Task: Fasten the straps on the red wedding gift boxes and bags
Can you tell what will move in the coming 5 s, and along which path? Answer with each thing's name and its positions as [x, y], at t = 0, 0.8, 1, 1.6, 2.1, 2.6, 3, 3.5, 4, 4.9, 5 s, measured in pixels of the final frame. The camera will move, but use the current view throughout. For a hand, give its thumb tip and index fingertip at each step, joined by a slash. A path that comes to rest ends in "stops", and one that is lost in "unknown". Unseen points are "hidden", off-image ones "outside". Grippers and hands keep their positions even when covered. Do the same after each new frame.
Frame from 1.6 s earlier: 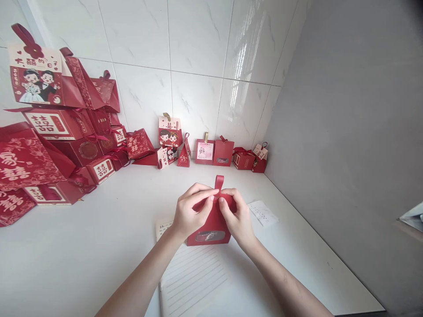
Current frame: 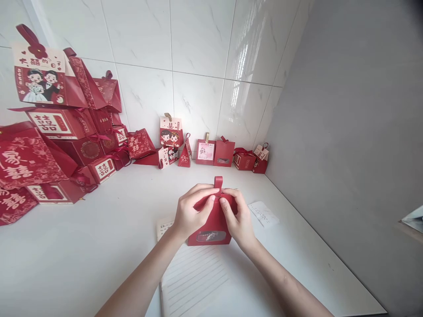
right hand: [223, 198]/[219, 193] [225, 201]/[220, 202] [224, 200]/[220, 202] [224, 198]/[226, 192] [223, 196]/[227, 202] stops

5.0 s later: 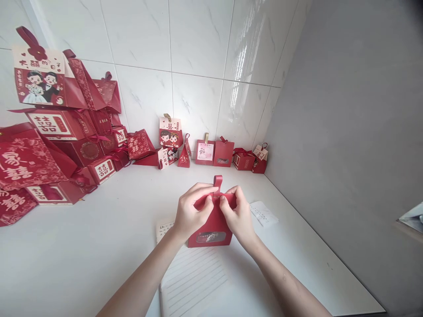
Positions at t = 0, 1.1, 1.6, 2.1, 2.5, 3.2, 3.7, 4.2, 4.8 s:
red gift bag with window and strap: [211, 221] [212, 222] [213, 220] [232, 188] [240, 195] [218, 182] [219, 184] [219, 186] [215, 183]
left hand: [209, 195]/[219, 191] [211, 195]/[220, 192] [206, 197]/[217, 190] [212, 197]/[195, 170] [229, 219]/[212, 177] [199, 180]/[200, 175] [206, 184]/[204, 173] [206, 186]/[199, 174] [199, 180]/[199, 174]
right hand: [222, 196]/[228, 203] [221, 197]/[228, 203] [224, 201]/[230, 186] [254, 180]/[251, 174] [248, 184]/[248, 179] [241, 183]/[238, 181] [240, 185]/[236, 181] [238, 185]/[233, 181] [241, 181]/[237, 181]

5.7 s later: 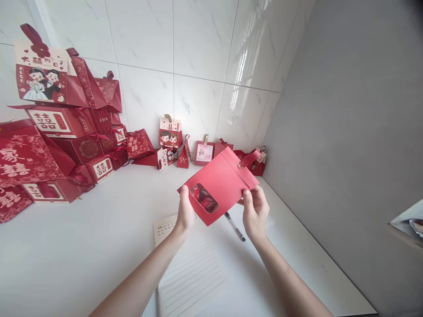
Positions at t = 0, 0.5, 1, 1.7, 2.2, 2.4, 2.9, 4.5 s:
red gift bag with window and strap: [218, 186] [226, 202] [210, 215] [209, 215] [225, 240] [224, 281] hidden outside
left hand: [184, 180]/[204, 181] [209, 193]/[202, 176] [206, 194]/[206, 191] [204, 193]/[212, 188] [211, 190]/[204, 192] [200, 209]/[191, 214] unknown
right hand: [245, 189]/[242, 185] [247, 187]/[248, 175] [224, 202]/[216, 195] [224, 201]/[219, 194] [244, 195]/[246, 181] [246, 213]/[249, 193] unknown

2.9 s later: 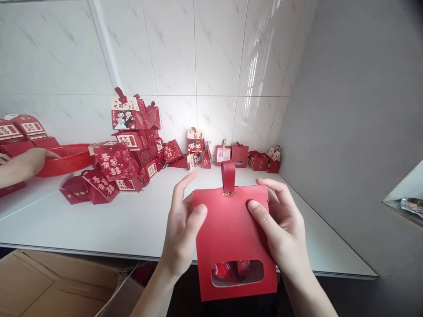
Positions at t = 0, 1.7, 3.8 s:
red gift bag with window and strap: [234, 240] [192, 244] [205, 242]
left hand: [204, 200]/[196, 174] [135, 279]/[138, 244] [123, 245]/[139, 214]
right hand: [251, 199]/[254, 185] [208, 241]/[202, 232] [215, 223]/[215, 221]

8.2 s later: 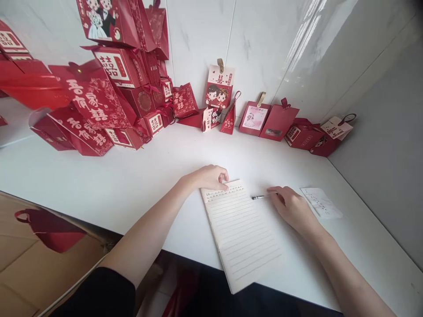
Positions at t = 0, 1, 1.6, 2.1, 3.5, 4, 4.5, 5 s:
lined notepad: [239, 232] [238, 210] stops
black and clear pen: [266, 196] [260, 194] [256, 195] [257, 196] [290, 194] [249, 195] stops
left hand: [227, 191]/[227, 185] [229, 195]/[234, 192] [226, 191]/[235, 192] [227, 190]/[234, 192] [236, 198]/[234, 191] [223, 167]/[217, 173] stops
right hand: [276, 193]/[269, 190] [227, 191]/[237, 201] [228, 199]/[237, 205] [228, 198]/[236, 205] [247, 180]/[252, 188] [283, 169]/[284, 158] [299, 146]/[306, 143] [294, 127]/[307, 128]

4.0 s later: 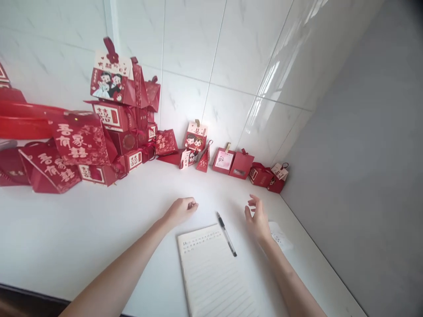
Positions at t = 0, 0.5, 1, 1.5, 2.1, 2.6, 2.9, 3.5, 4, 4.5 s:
red gift box with ribbon bow: [260, 176] [260, 176] [258, 175] [255, 186] [254, 213] [250, 237] [247, 240] [247, 236] [250, 237] [254, 234]
left hand: [197, 205]/[192, 211] [197, 204]/[191, 212] [196, 206]/[194, 212] [199, 211]/[191, 215] [225, 263]/[227, 262] [223, 198]/[228, 203] [239, 225]/[237, 215] [236, 223]/[222, 227] [233, 227]/[222, 230] [232, 222]/[227, 226]
right hand: [247, 207]/[248, 196] [260, 186]/[264, 183] [254, 170]/[264, 171] [258, 187]/[270, 184] [252, 228]/[272, 205] [266, 244]/[252, 214] [253, 265]/[251, 238] [267, 215]/[257, 219] [269, 213]/[260, 217] [277, 215]/[265, 216]

